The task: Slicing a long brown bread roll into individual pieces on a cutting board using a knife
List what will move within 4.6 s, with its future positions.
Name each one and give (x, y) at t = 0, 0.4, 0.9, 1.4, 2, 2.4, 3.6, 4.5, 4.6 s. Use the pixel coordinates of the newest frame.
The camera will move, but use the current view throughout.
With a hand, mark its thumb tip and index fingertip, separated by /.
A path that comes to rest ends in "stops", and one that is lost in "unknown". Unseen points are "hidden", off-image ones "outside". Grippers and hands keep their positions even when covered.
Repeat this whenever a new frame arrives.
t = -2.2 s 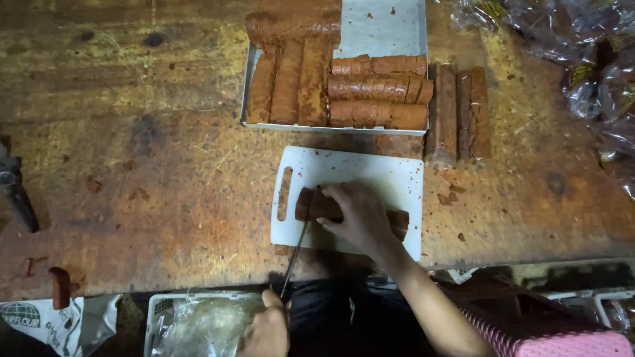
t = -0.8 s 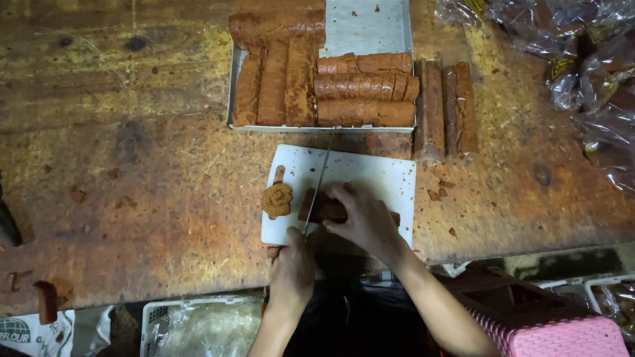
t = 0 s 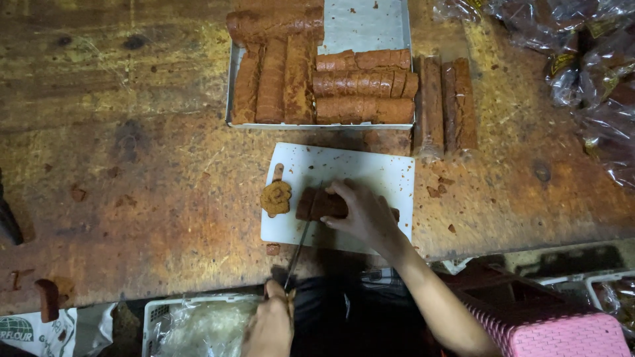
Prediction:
long knife with white handle: (296, 256) (292, 265) (315, 178) (333, 182) (325, 213) (309, 258) (346, 185) (332, 229) (327, 240)
left hand: (291, 299)/(283, 306) (287, 304)/(266, 302) (308, 238)/(298, 242) (327, 226)/(310, 226) (313, 266)/(306, 259) (305, 293)/(290, 307) (338, 232)/(318, 224) (317, 282)/(308, 271) (316, 287)/(303, 291)
right hand: (324, 221)/(329, 194) (322, 228)/(329, 195) (347, 232)/(336, 194) (348, 229)/(346, 196) (338, 225)/(345, 198) (339, 227)/(343, 199) (372, 233)/(359, 203) (349, 229)/(358, 204) (350, 230)/(359, 201)

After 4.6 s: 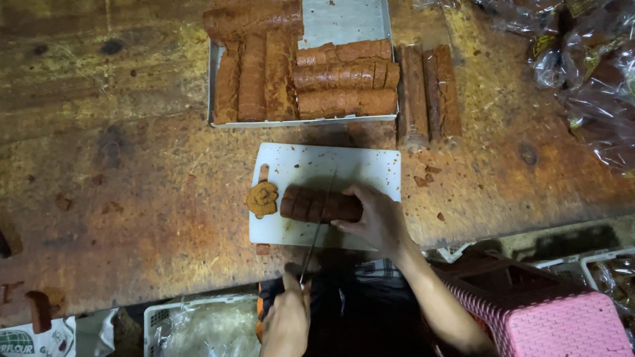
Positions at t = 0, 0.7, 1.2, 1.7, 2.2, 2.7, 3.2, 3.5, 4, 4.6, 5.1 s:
long knife with white handle: (316, 236) (321, 219) (343, 181) (338, 193) (331, 221) (319, 253) (324, 243) (336, 201) (360, 175) (347, 205) (334, 241)
left hand: (306, 283)/(294, 288) (310, 265)/(303, 265) (337, 231)/(326, 233) (333, 239)/(327, 238) (317, 266)/(299, 254) (314, 295)/(298, 309) (315, 282)/(303, 298) (326, 240)/(313, 238) (352, 220)/(338, 225) (340, 246)/(327, 261) (324, 289)/(312, 287)
right hand: (337, 224)/(345, 195) (336, 228)/(345, 197) (372, 226)/(351, 197) (352, 227)/(357, 198) (346, 224)/(354, 197) (346, 223)/(354, 195) (347, 224)/(354, 195) (350, 229)/(355, 190) (381, 226)/(371, 194) (359, 219)/(366, 196) (360, 221)/(367, 194)

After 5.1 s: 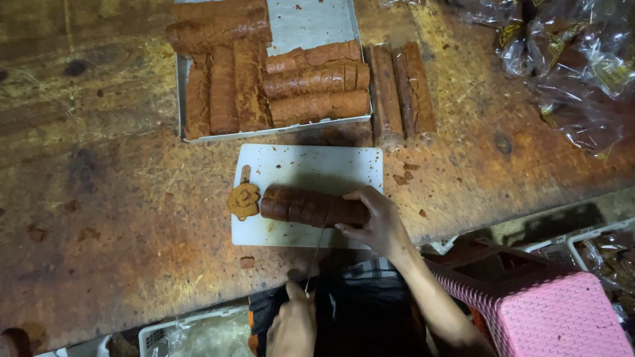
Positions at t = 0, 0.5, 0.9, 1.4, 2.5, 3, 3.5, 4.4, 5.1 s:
long knife with white handle: (317, 248) (308, 272) (326, 213) (346, 192) (330, 244) (319, 276) (335, 222) (361, 189) (349, 218)
left hand: (310, 298)/(299, 296) (297, 328)/(285, 326) (318, 257)/(309, 252) (343, 237)/(330, 241) (325, 273)/(312, 288) (315, 324)/(296, 334) (332, 263)/(324, 269) (355, 233)/(342, 236) (342, 268)/(325, 268)
right hand: (341, 226)/(345, 199) (338, 227)/(345, 201) (340, 232)/(349, 198) (364, 234)/(356, 203) (348, 227)/(356, 206) (349, 228)/(357, 203) (351, 238)/(361, 207) (362, 226)/(367, 206) (359, 228)/(367, 207)

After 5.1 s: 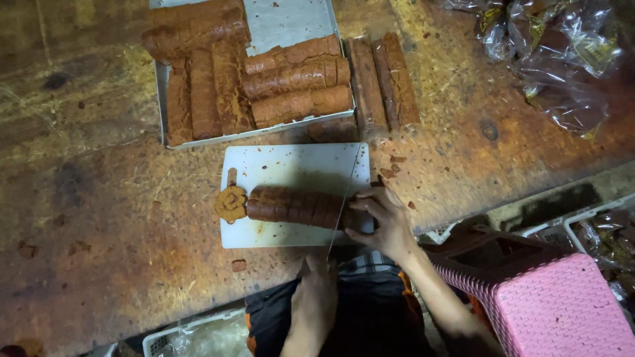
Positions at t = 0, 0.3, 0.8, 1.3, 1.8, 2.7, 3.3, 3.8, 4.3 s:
long knife with white handle: (339, 216) (329, 248) (322, 274) (214, 188) (177, 216) stops
long brown bread roll: (301, 208) (300, 208) (300, 208) (306, 208) (301, 207) (252, 93) outside outside outside
round spiral end slice of bread: (230, 203) (230, 203) (230, 203) (230, 203) (230, 203) hidden hidden (118, 196) hidden
long brown bread roll: (396, 79) (396, 79) (396, 79) (396, 79) (396, 79) (396, 79) (396, 79) (399, 85) (390, 94)
left hand: (333, 266)/(316, 268) (325, 287)/(315, 298) (318, 309)/(306, 320) (244, 255)/(236, 268) (220, 241)/(179, 212) (202, 67)/(180, 72) outside (117, 189)/(120, 187) (244, 228)/(255, 224)
right hand: (346, 226)/(352, 205) (345, 224)/(353, 203) (349, 227)/(353, 203) (358, 229)/(360, 201) (332, 238)/(326, 191) (263, 101)/(242, 52) outside (390, 112)/(409, 97) (395, 139)/(399, 103)

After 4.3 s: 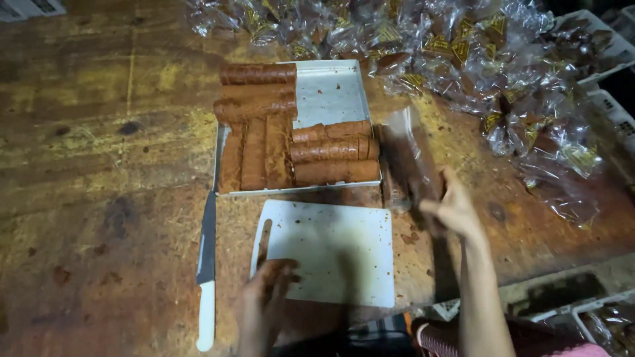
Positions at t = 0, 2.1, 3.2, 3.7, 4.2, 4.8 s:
long knife with white handle: (206, 263) (206, 263) (300, 222) (298, 229) (294, 252) (286, 290)
long brown bread roll: (415, 167) (327, 255) stops
left hand: (287, 270)/(295, 267) outside (301, 272)/(287, 272) (296, 279)/(285, 280) (291, 319)/(278, 306) (283, 339)/(269, 353)
right hand: (423, 205)/(428, 176) (319, 275)/(305, 241) (326, 260)/(307, 242) (308, 267)/(305, 242) stops

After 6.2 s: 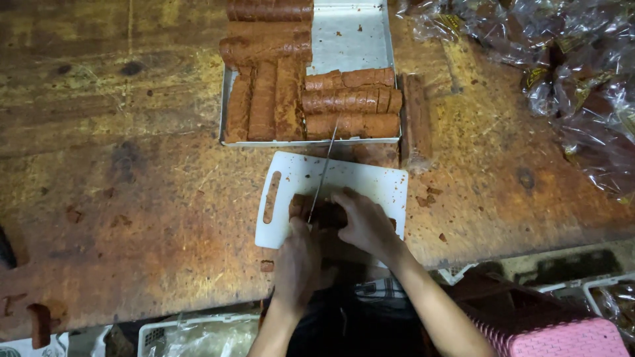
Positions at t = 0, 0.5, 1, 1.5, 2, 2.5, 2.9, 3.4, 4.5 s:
long knife with white handle: (320, 183) (314, 201) (309, 222) (301, 253) (294, 270) (312, 224) (326, 186) (332, 190) (312, 256)
left hand: (328, 261)/(309, 231) (311, 265)/(302, 253) (309, 281)/(294, 268) (296, 295)/(281, 302) (287, 321)/(266, 321) (296, 270)/(294, 269) (324, 242)/(306, 236) (330, 270)/(327, 232) (306, 300)/(291, 313)
right hand: (346, 228)/(331, 202) (327, 230)/(331, 202) (325, 229)/(332, 203) (327, 229)/(331, 202) (326, 230)/(331, 206) (325, 231)/(332, 204) (355, 232)/(345, 206) (347, 231)/(347, 208) (337, 231)/(346, 205)

